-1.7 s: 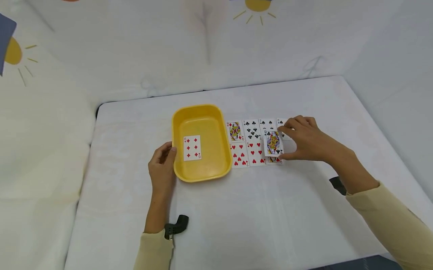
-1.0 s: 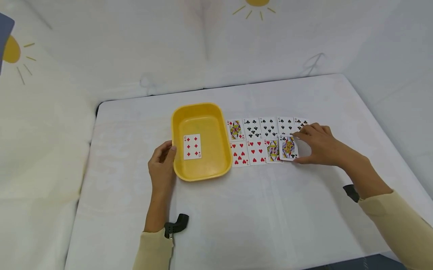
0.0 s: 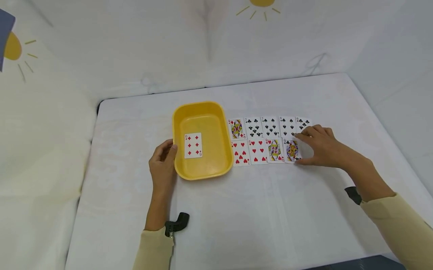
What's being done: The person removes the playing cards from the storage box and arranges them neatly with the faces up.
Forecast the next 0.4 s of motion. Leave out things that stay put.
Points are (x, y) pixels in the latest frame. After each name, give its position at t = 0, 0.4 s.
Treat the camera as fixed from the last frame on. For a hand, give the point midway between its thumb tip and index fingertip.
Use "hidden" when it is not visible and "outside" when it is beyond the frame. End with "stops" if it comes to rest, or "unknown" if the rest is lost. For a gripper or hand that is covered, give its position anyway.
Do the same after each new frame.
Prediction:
right hand: (299, 151) (285, 146)

